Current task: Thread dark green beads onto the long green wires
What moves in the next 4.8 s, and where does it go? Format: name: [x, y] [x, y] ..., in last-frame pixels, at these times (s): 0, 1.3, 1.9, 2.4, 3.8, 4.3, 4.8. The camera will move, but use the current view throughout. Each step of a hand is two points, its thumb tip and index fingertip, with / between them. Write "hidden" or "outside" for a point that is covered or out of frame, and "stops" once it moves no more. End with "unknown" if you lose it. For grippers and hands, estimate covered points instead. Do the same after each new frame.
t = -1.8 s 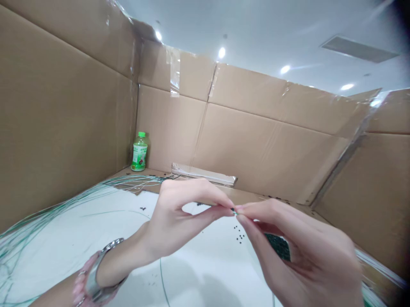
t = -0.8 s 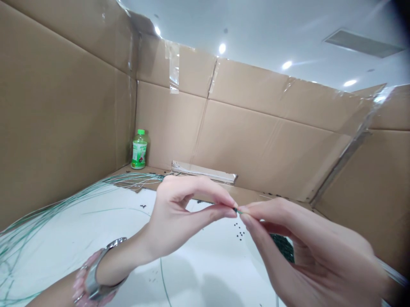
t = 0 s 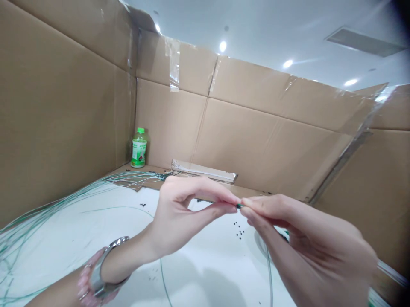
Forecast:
long green wire strung with beads: [167, 292] [157, 296] [161, 295] outside outside outside outside
dark green bead: [238, 206] [235, 206] [234, 207] [231, 200] hidden hidden hidden
left hand: [235, 209]/[242, 206] [230, 206]/[227, 210] [225, 205]/[230, 217] [223, 199]/[220, 204] [297, 179]/[257, 159] unknown
right hand: [247, 213]/[246, 220] [251, 215]/[249, 221] [246, 213]/[244, 221] [237, 205]/[227, 199] [298, 173]/[297, 188] [330, 177]/[345, 198] [310, 184]/[312, 196]

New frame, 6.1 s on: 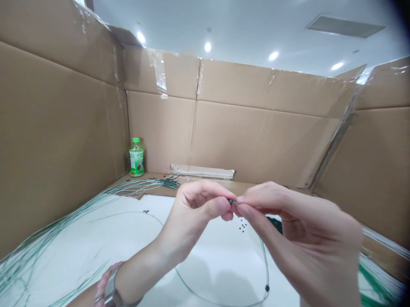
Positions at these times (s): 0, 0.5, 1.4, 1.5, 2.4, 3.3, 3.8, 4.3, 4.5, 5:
long green wire strung with beads: [194, 293] [191, 291] [194, 290] [194, 290] [188, 291] [186, 291] [186, 291] [191, 299] [201, 298] [233, 302]
dark green bead: [231, 201] [230, 201] [235, 203] [234, 205] [223, 196] [225, 199] [231, 199] [229, 199] hidden hidden
left hand: [234, 200]/[234, 201] [232, 199]/[234, 197] [235, 206]/[244, 202] [231, 206]/[243, 204] [223, 195]/[227, 198] [229, 201]/[232, 200] [222, 202]/[239, 202] [223, 199]/[227, 208] [224, 200]/[227, 208] [239, 192]/[241, 198]
right hand: [240, 213]/[242, 221] [238, 210]/[239, 217] [239, 204]/[240, 218] [238, 204]/[237, 217] [239, 202]/[232, 206] [241, 203]/[233, 212] [239, 202]/[240, 204] [228, 204]/[231, 205] [233, 203]/[232, 208] [254, 197]/[251, 206]

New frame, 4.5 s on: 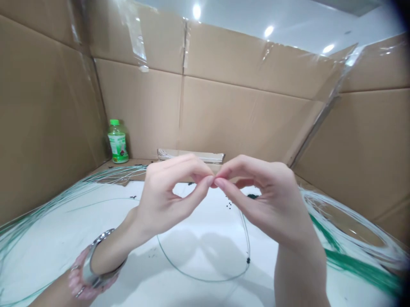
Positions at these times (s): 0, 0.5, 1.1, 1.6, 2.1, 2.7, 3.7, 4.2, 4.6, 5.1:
long green wire strung with beads: [186, 275] [218, 273] [271, 262] [243, 265] [175, 276] [173, 270] stops
dark green bead: hidden hidden hidden hidden [214, 172] [211, 171] [212, 179] [212, 181] [213, 182] [215, 178]
left hand: [211, 180]/[214, 188] [227, 172]/[229, 177] [228, 207]/[226, 203] [230, 177]/[227, 181] [214, 172]/[216, 171] [214, 171]/[217, 170] [215, 183]/[214, 178] [215, 185]/[213, 181] [216, 184]/[215, 181] [216, 185]/[218, 183]
right hand: [220, 183]/[219, 188] [242, 176]/[239, 185] [292, 148]/[304, 159] [261, 158]/[268, 164] [222, 171]/[224, 176] [220, 182]/[219, 184] [226, 189]/[220, 188] [225, 190]/[222, 195] [223, 184]/[224, 196] [221, 185]/[216, 182]

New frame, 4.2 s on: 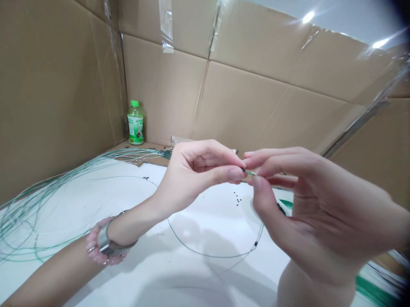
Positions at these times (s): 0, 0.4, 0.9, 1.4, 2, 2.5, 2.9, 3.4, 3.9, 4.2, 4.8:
left hand: [246, 175]/[247, 170] [246, 174]/[248, 170] [245, 175]/[249, 173] [240, 175]/[250, 174] [245, 166]/[242, 168] [245, 169]/[243, 170] [244, 168]/[244, 170] [242, 167]/[245, 170] [241, 171]/[247, 173] [239, 174]/[249, 177] [244, 170]/[246, 172]
right hand: [253, 182]/[259, 185] [254, 175]/[258, 187] [249, 177]/[249, 172] [246, 172]/[247, 179] [252, 172]/[255, 183] [253, 174]/[255, 182] [251, 172]/[254, 181] [251, 174]/[257, 178] [251, 180]/[258, 181] [253, 181]/[256, 184] [254, 175]/[263, 169]

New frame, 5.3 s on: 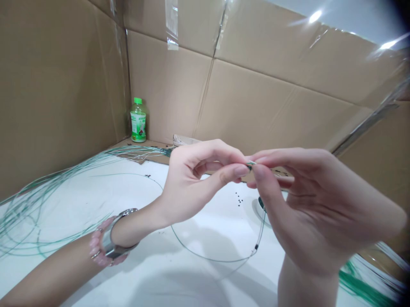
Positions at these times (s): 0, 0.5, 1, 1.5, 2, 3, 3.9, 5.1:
long green wire strung with beads: [196, 254] [194, 253] [193, 253] [194, 256] [194, 255] [194, 252] [189, 269] [177, 274]
left hand: [254, 170]/[253, 173] [257, 171]/[251, 173] [251, 171]/[251, 172] [250, 169]/[248, 172] [253, 171]/[252, 173] [252, 174]/[252, 175] [245, 167]/[247, 169] [249, 175]/[247, 175]
right hand: [257, 167]/[262, 173] [250, 168]/[259, 170] [251, 169]/[256, 171] [261, 170]/[263, 178] [258, 173]/[259, 180] [252, 182]/[253, 180] [248, 163]/[248, 170] [256, 178]/[258, 189]

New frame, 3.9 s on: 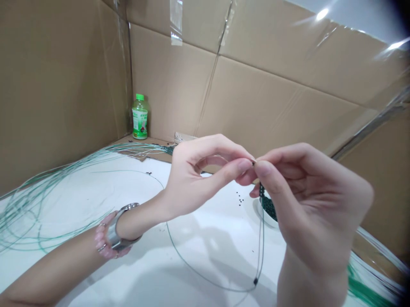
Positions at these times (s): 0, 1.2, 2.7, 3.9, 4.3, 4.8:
long green wire strung with beads: [195, 271] [182, 275] [171, 271] [244, 288] [237, 273] [253, 254]
dark green bead: [254, 163] [253, 168] [240, 168] hidden hidden hidden
left hand: [253, 167]/[256, 169] [256, 176]/[255, 175] [236, 166]/[240, 174] [272, 155]/[272, 166] [292, 144]/[282, 148] [238, 193]/[237, 188]
right hand: [257, 163]/[256, 170] [263, 179]/[266, 190] [248, 174]/[251, 176] [282, 162]/[275, 168] [313, 152]/[306, 161] [355, 137]/[350, 146]

